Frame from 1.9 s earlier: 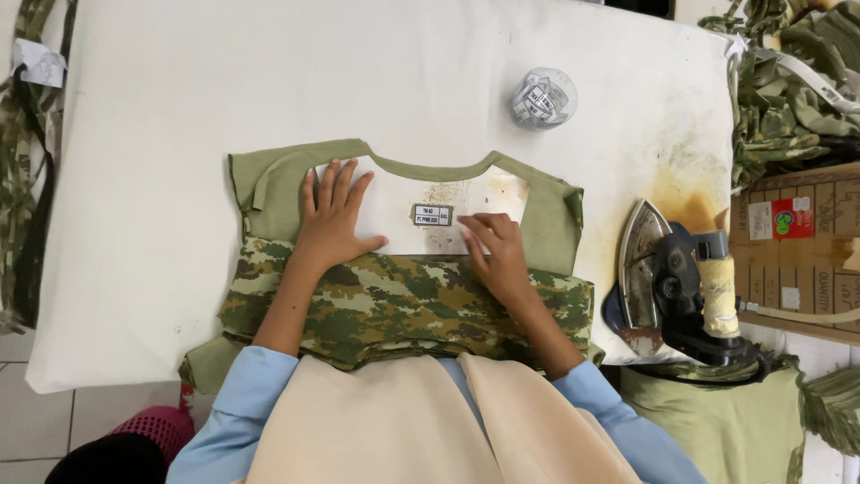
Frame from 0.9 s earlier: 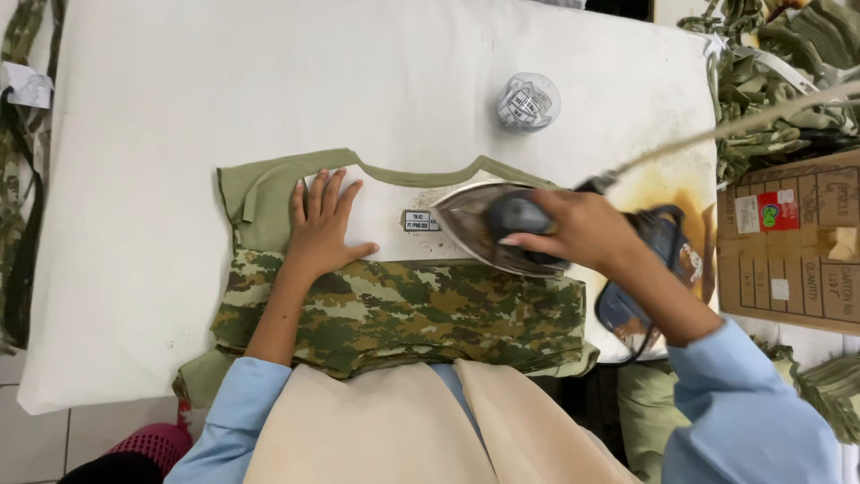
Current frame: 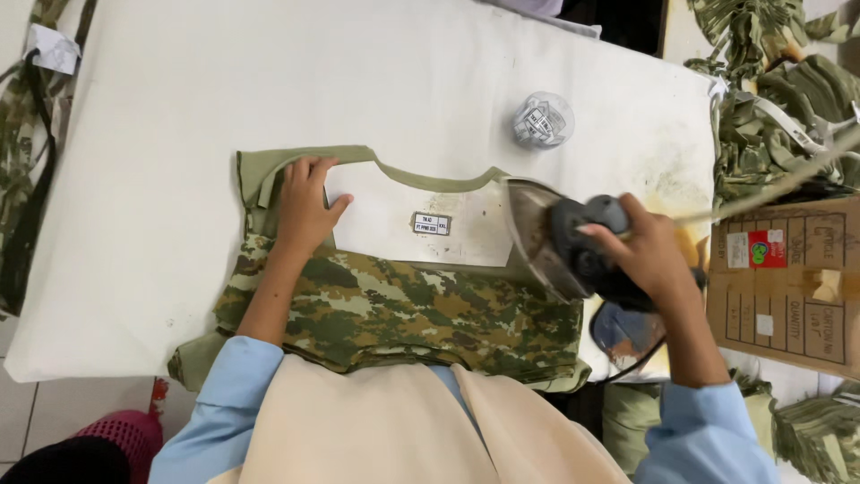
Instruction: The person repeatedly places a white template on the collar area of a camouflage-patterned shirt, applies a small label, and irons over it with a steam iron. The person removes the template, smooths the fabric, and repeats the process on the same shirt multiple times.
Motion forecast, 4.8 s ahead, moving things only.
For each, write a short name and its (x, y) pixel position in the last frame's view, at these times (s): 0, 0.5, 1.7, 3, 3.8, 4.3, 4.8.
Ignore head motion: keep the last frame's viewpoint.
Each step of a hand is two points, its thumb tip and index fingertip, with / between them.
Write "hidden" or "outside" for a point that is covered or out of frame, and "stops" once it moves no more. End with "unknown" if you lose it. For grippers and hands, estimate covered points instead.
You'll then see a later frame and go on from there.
steam iron: (585, 249) (659, 305) (677, 289) stops
white collar template with cutout: (422, 219) (422, 217) (370, 109) (370, 109) (406, 172) (428, 216) (427, 216)
green and camouflage shirt: (403, 309) (403, 309) (426, 314) (413, 217) (413, 253) stops
left hand: (349, 199)/(335, 163) (341, 161)/(345, 160) (275, 298)/(296, 279) (332, 177)/(299, 137) (321, 157)/(313, 120) (387, 258)/(393, 177) (392, 239)/(372, 177)
right hand: (577, 236)/(609, 222) (682, 257)/(690, 281) (574, 333)/(560, 308) (518, 172)/(515, 169) (437, 230)/(422, 188) (470, 228)/(492, 190) (469, 225)/(496, 186)

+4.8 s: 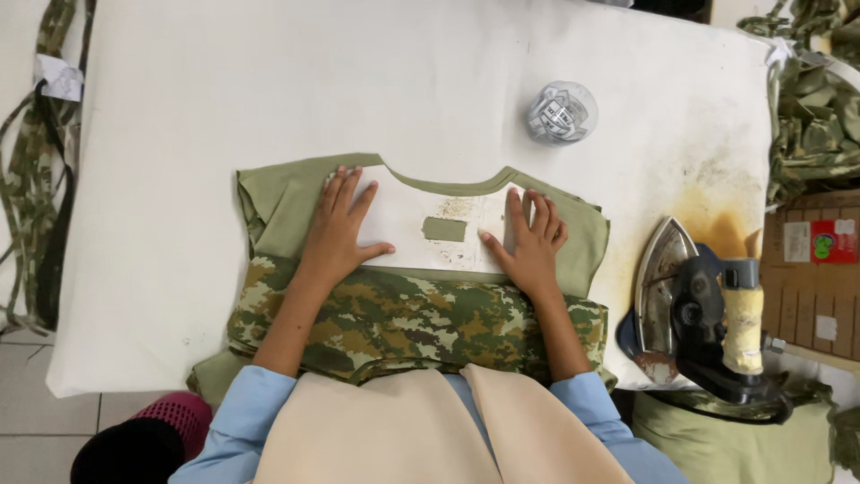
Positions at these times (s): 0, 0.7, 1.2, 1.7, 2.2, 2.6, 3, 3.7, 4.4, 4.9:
left hand: (398, 253)/(376, 188) (398, 246)/(380, 184) (397, 247)/(381, 183) (400, 251)/(394, 187) stops
right hand: (480, 236)/(510, 192) (480, 237)/(510, 191) (482, 236)/(512, 192) (502, 226)/(520, 200) (555, 130)/(555, 120) (573, 109)/(573, 104) (575, 104)/(573, 101) (578, 115)/(580, 110) (571, 115)/(572, 95) (570, 116)/(575, 99)

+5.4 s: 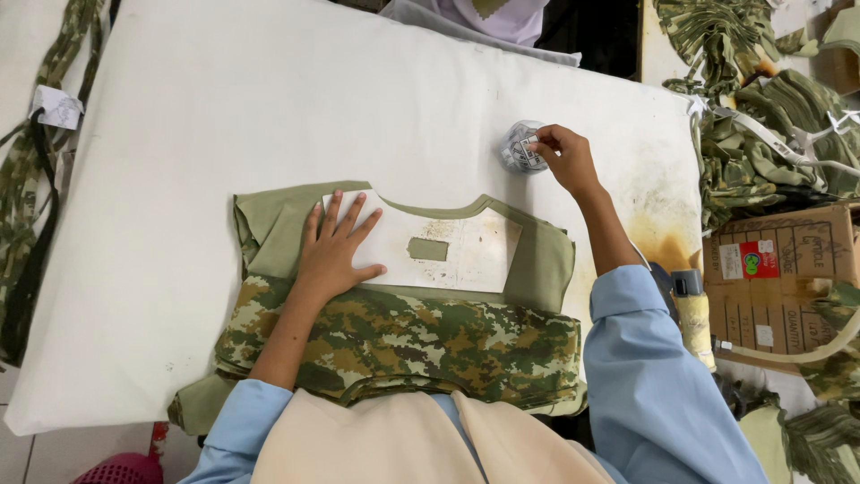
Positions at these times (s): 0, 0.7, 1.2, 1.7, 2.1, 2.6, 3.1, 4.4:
small printed label: hidden (551, 146) (545, 147) (554, 147) (435, 247) (426, 246) stops
right hand: (532, 149)/(535, 138) (529, 141)/(524, 132) (531, 153)/(530, 148) (555, 140)/(559, 128) (431, 249)/(429, 243) (433, 239)/(427, 232) (429, 277)/(422, 256) (654, 265)/(704, 253)

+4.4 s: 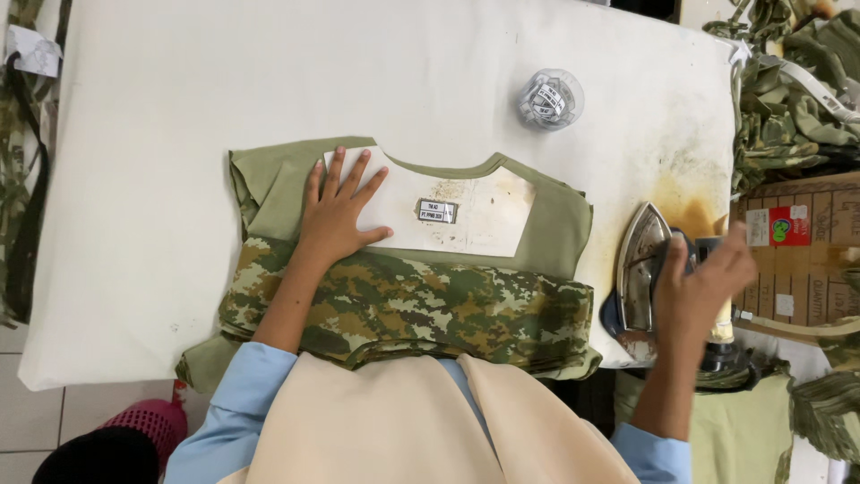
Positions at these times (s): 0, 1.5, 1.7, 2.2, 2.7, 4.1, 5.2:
steam iron: (661, 280) (494, 223) (520, 225) (671, 294) (681, 298) (680, 290) (680, 290)
white collar template with cutout: (426, 210) (426, 210) (426, 210) (428, 225) (356, 114) (336, 90) (341, 56)
green and camouflage shirt: (406, 309) (406, 309) (406, 309) (406, 309) (406, 309) (440, 216) (432, 237)
left hand: (390, 230)/(385, 168) (375, 207)/(362, 160) (375, 205)/(350, 146) (361, 162)/(364, 148) (231, 61)/(240, 53) (320, 134)/(333, 121) (374, 214)/(332, 158)
right hand: (683, 234)/(740, 221) (472, 242)/(484, 205) (518, 231)/(538, 203) (695, 255)/(703, 263) (681, 278)/(692, 280) (574, 186)/(582, 177) (383, 121)/(356, 73)

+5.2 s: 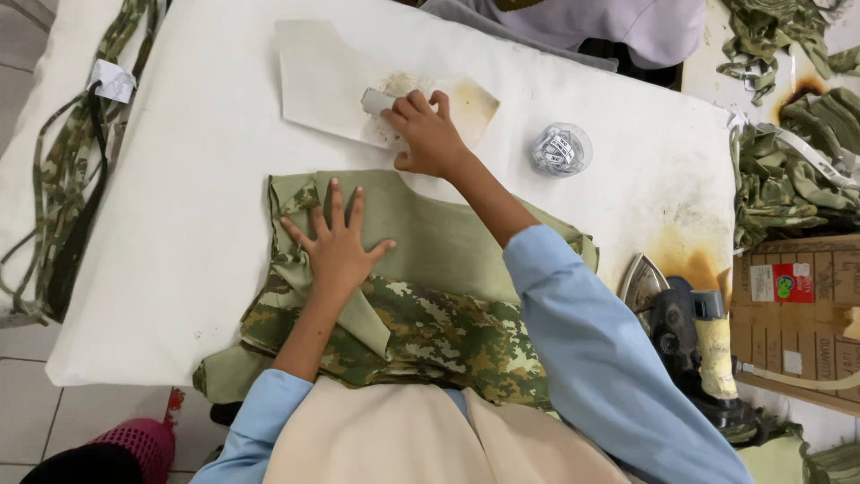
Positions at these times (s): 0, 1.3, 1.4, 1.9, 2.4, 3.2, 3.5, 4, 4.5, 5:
white collar template with cutout: (376, 102) (448, 244) stops
left hand: (392, 241)/(359, 188) (413, 250)/(399, 194) (420, 271)/(405, 203) (407, 281)/(402, 196) (410, 269)/(404, 198) stops
right hand: (407, 160)/(387, 117) (495, 251)/(516, 220) (494, 250)/(516, 219) (492, 252)/(515, 219) (492, 250)/(514, 220) (497, 247)/(516, 219) (536, 217)/(553, 187) (568, 150)/(575, 139) (582, 159)/(591, 138) (572, 159)/(588, 139)

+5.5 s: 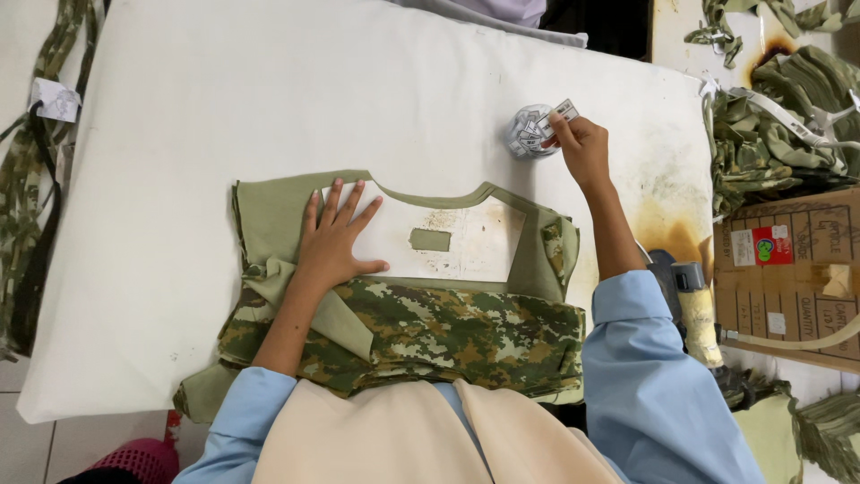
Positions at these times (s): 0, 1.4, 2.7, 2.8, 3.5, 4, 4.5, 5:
steam iron: (684, 302) (684, 302) (684, 302) (684, 302) (684, 302) (654, 301) (476, 249) (471, 253)
small printed label: (564, 112) (435, 237) (426, 238) (426, 238) (429, 241) (429, 241) hidden hidden
left hand: (387, 270)/(380, 201) (387, 267)/(379, 200) (387, 269)/(378, 201) (387, 269)/(378, 201) (386, 266)/(378, 197) (385, 267)/(378, 199) (389, 270)/(378, 200) (366, 233)/(378, 199)
right hand: (550, 116)/(550, 139) (434, 246)/(432, 232) (432, 263)/(424, 245) (432, 263)/(425, 245) (661, 268)/(737, 266) (664, 269)/(697, 249) (452, 266)/(469, 231) (456, 267)/(471, 235)

